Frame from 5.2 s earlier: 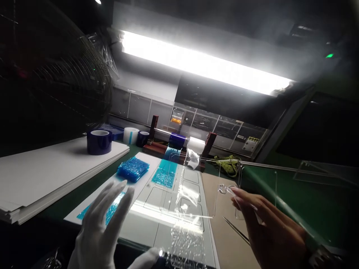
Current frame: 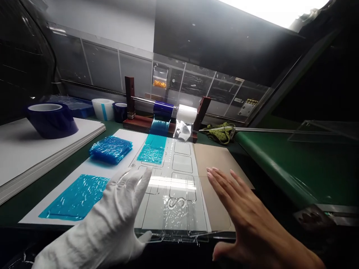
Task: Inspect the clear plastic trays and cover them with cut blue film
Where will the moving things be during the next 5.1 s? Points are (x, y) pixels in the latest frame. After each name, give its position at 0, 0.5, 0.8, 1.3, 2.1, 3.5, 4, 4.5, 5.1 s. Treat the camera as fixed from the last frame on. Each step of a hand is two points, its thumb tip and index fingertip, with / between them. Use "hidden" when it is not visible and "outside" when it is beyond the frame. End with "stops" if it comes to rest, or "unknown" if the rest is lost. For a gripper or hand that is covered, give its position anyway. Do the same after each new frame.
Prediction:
clear plastic tray molding: (177, 203) (176, 210) (178, 209) (179, 209) (179, 223) hidden hidden hidden (182, 234)
slim metal craft knife: (232, 196) (232, 196) (232, 196) (232, 196) (232, 196) (232, 196) (232, 196) (229, 196) (193, 248)
left hand: (147, 219)/(154, 168) (155, 254)/(148, 188) (157, 255)/(157, 186) (155, 231)/(168, 187) (144, 254)/(168, 190) unknown
right hand: (210, 250)/(209, 176) (197, 255)/(204, 186) (205, 254)/(209, 186) (208, 235)/(200, 180) (220, 252)/(209, 189) outside (250, 210)/(247, 210) (227, 194)/(222, 198) outside/(196, 259)

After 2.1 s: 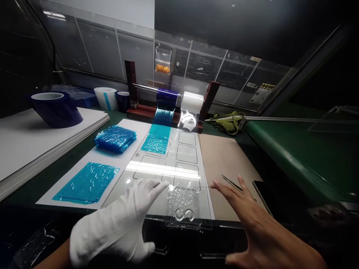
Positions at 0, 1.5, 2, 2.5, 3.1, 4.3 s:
clear plastic tray molding: (183, 212) hidden hidden hidden (186, 222) (195, 212)
slim metal craft knife: (237, 187) (237, 187) (237, 187) (236, 187) (197, 234) (250, 210)
right hand: (224, 243)/(216, 181) outside (258, 202)/(254, 202) (234, 186)/(228, 189) outside/(199, 247) (232, 209)/(243, 213)

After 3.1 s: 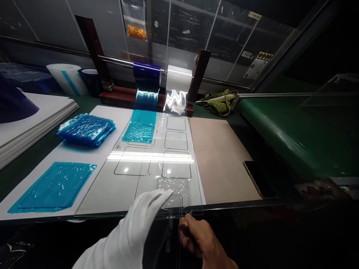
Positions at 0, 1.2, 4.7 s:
clear plastic tray molding: (172, 220) (180, 211) hidden
slim metal craft knife: (185, 229) (239, 193) (231, 172)
left hand: (158, 218)/(169, 190) (169, 224)/(176, 172) (127, 129)/(124, 129)
right hand: outside/(185, 246) (222, 196)/(233, 198) (182, 164)/(180, 154)

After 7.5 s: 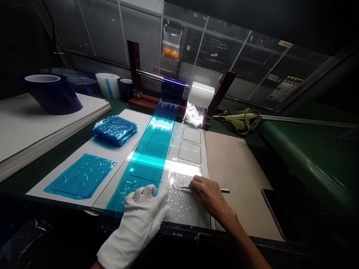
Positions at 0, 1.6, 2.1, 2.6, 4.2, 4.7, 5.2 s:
slim metal craft knife: (202, 190) hidden hidden (161, 182) hidden hidden (219, 204)
blue film sheet: (129, 193) (129, 193) (129, 193) (126, 198) (76, 178) (75, 175) (75, 172)
left hand: (159, 205)/(167, 191) (139, 135)/(135, 142) (131, 146)/(128, 137) (111, 191)/(117, 188) (39, 184)/(48, 184) (50, 170)/(57, 173) (114, 178)/(106, 158)

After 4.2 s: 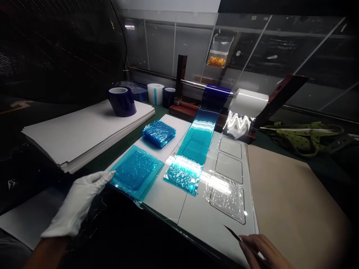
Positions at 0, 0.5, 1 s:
left hand: (113, 171)/(116, 171) (119, 161)/(121, 164) (161, 180)/(155, 159)

